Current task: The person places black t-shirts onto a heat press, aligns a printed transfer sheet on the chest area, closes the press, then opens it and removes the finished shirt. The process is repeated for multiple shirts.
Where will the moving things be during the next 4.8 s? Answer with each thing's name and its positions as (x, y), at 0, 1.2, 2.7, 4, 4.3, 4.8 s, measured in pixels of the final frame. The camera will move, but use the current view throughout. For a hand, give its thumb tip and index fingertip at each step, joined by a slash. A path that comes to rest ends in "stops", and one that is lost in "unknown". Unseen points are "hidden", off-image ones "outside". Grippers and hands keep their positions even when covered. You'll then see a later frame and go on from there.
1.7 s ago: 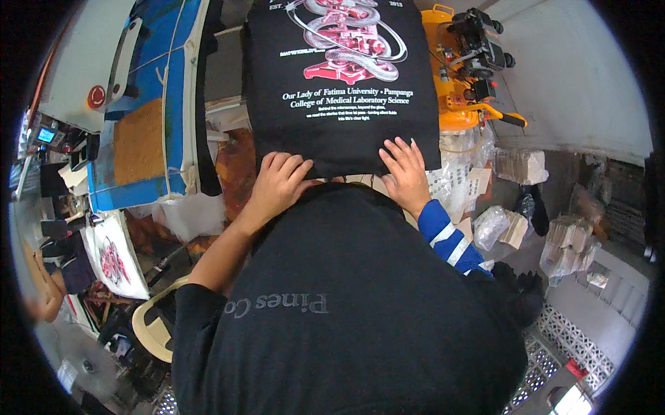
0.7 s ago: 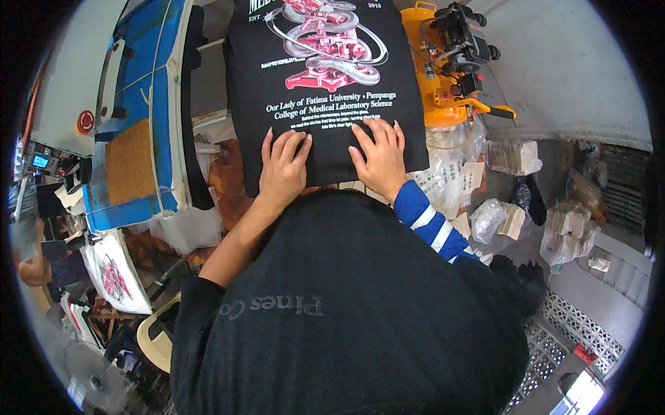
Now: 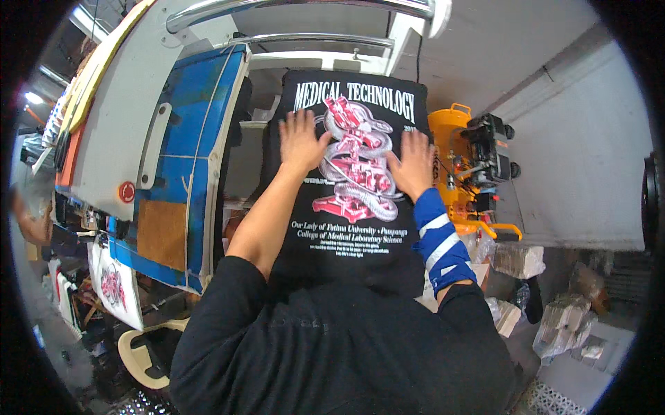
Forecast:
black t-shirt with small pink label print: hidden hidden (143, 228) (221, 175) (212, 174) (171, 223)
blue and white heat press head: (156, 166) (153, 136) (308, 158) (329, 143) stops
left hand: (329, 135)/(311, 112) (161, 170)/(146, 160) (142, 291)/(137, 286) (152, 146)/(175, 153) (143, 108)/(154, 103) (120, 132)/(119, 109)
right hand: (388, 155)/(408, 135) (337, 103)/(352, 85) (331, 182)/(410, 171) (306, 258)/(314, 252) (199, 213)/(203, 211) (79, 173)/(93, 157)

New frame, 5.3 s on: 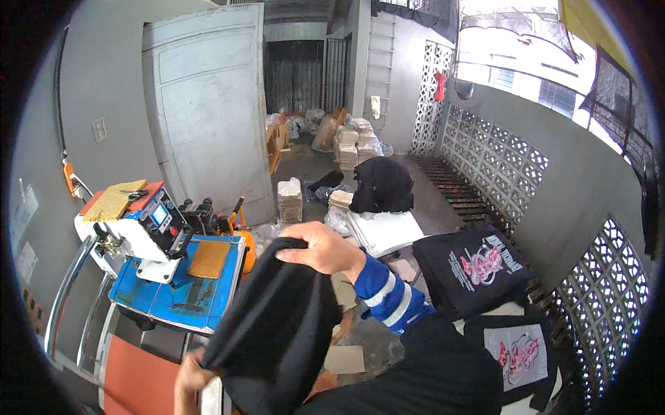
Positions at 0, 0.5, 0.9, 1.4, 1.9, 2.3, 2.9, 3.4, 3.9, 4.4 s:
black t-shirt with small pink label print: (279, 332) (259, 386) outside outside outside outside (165, 397) (179, 401) (168, 398) (163, 401)
left hand: (223, 370)/(219, 362) outside outside unknown
right hand: (278, 261)/(274, 253) (276, 311)/(272, 309) (243, 337)/(236, 338) (210, 342)/(207, 344) (201, 343)/(198, 344) (202, 342)/(200, 341) (122, 298)/(124, 294) (120, 309)/(123, 309) (118, 360)/(113, 346) (200, 371)/(193, 353)

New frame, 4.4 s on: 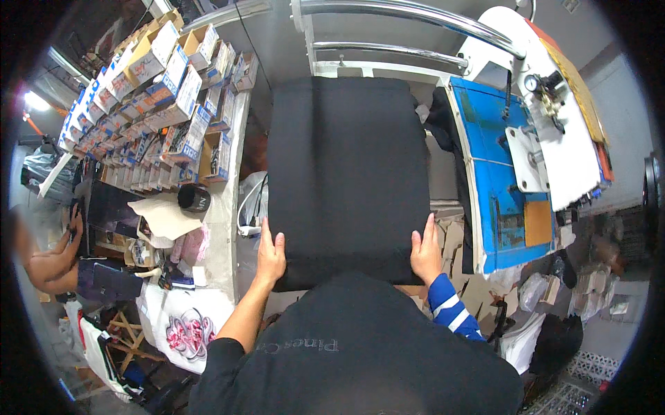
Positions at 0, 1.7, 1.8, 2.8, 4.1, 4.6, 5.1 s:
black t-shirt with small pink label print: (348, 182) (345, 204) (344, 203) (346, 180) stops
left hand: (279, 232)/(266, 218) (254, 242)/(260, 241) (255, 243)/(260, 243) (275, 107)/(285, 112) (264, 109)/(262, 114) (340, 100)/(340, 91) (289, 210)/(268, 187)
right hand: (414, 230)/(430, 213) (441, 236)/(434, 241) (440, 236)/(434, 243) (414, 107)/(405, 110) (415, 106)/(416, 112) (349, 102)/(353, 92) (402, 216)/(420, 194)

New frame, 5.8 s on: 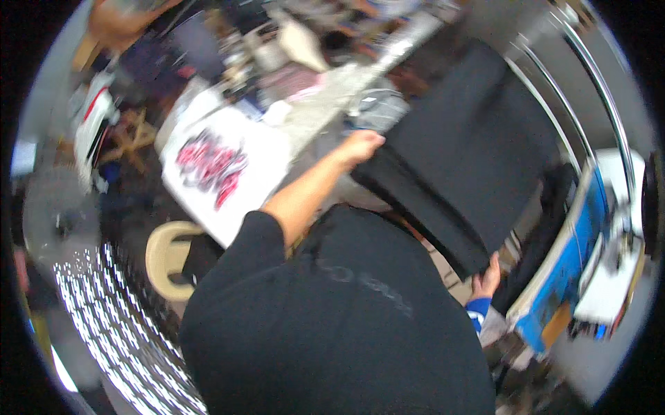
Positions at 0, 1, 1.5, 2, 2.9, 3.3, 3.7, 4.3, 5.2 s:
printed transfer sheet: (216, 169) (205, 164) (209, 158) (270, 153) (436, 155) (486, 150) (484, 147) (484, 146) (476, 146)
left hand: (381, 141)/(379, 148) (211, 170)/(212, 172) (218, 156)/(212, 152) (190, 158)/(190, 156) (452, 236)/(470, 227) (429, 159)/(441, 139) (430, 169)/(435, 144) (421, 155)/(436, 126) (507, 112)/(512, 100)
right hand: (495, 251)/(488, 243) (484, 188)/(488, 183) (463, 182)/(465, 177) unknown

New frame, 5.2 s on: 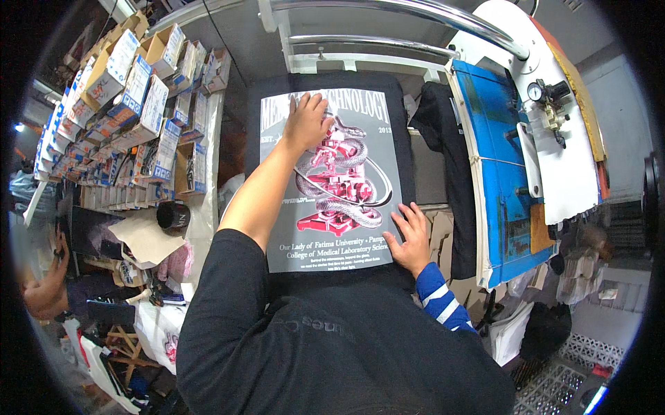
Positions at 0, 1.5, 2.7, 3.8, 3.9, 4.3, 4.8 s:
printed transfer sheet: (328, 182) (329, 181) (333, 199) (331, 177) stops
left hand: (329, 118)/(325, 101) (326, 110)/(318, 90) (276, 249)/(271, 238) (251, 199)/(246, 188) (245, 171)/(241, 164) (247, 112)/(265, 124) (230, 119)/(228, 120)
right hand: (386, 234)/(394, 215) (387, 231)/(394, 215) (387, 239)/(397, 223) (423, 180)/(428, 177) (420, 154)/(423, 152) (397, 109)/(385, 112) (406, 105)/(410, 102)

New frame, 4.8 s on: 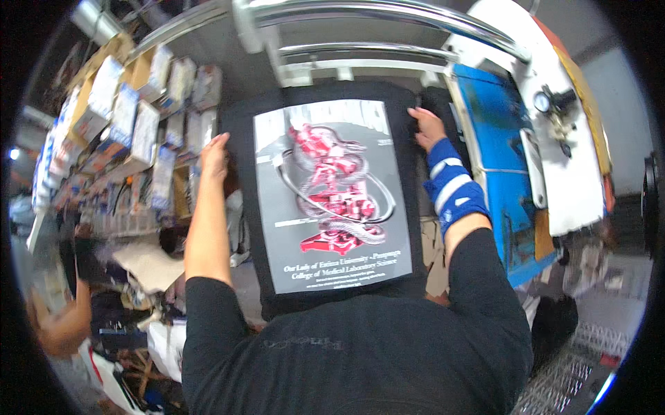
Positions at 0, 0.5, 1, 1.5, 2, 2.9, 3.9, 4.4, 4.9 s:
printed transfer sheet: (330, 195) (330, 195) (333, 196) (333, 195) (335, 195) (337, 203) (309, 222) hidden hidden
blue and white heat press head: (530, 166) (530, 166) (530, 166) (530, 166) (530, 166) (534, 169) (448, 216) (337, 287) (380, 319)
left hand: (227, 133)/(226, 133) (229, 129)/(227, 128) (273, 238)/(270, 225) (275, 239)/(271, 230) (322, 115)/(325, 105) (285, 280)/(288, 273) (265, 296)/(257, 289) (295, 330)/(292, 328) (322, 324)/(319, 318)
right hand: (410, 112)/(413, 109) (417, 108)/(419, 105) (397, 244)/(402, 228) unknown

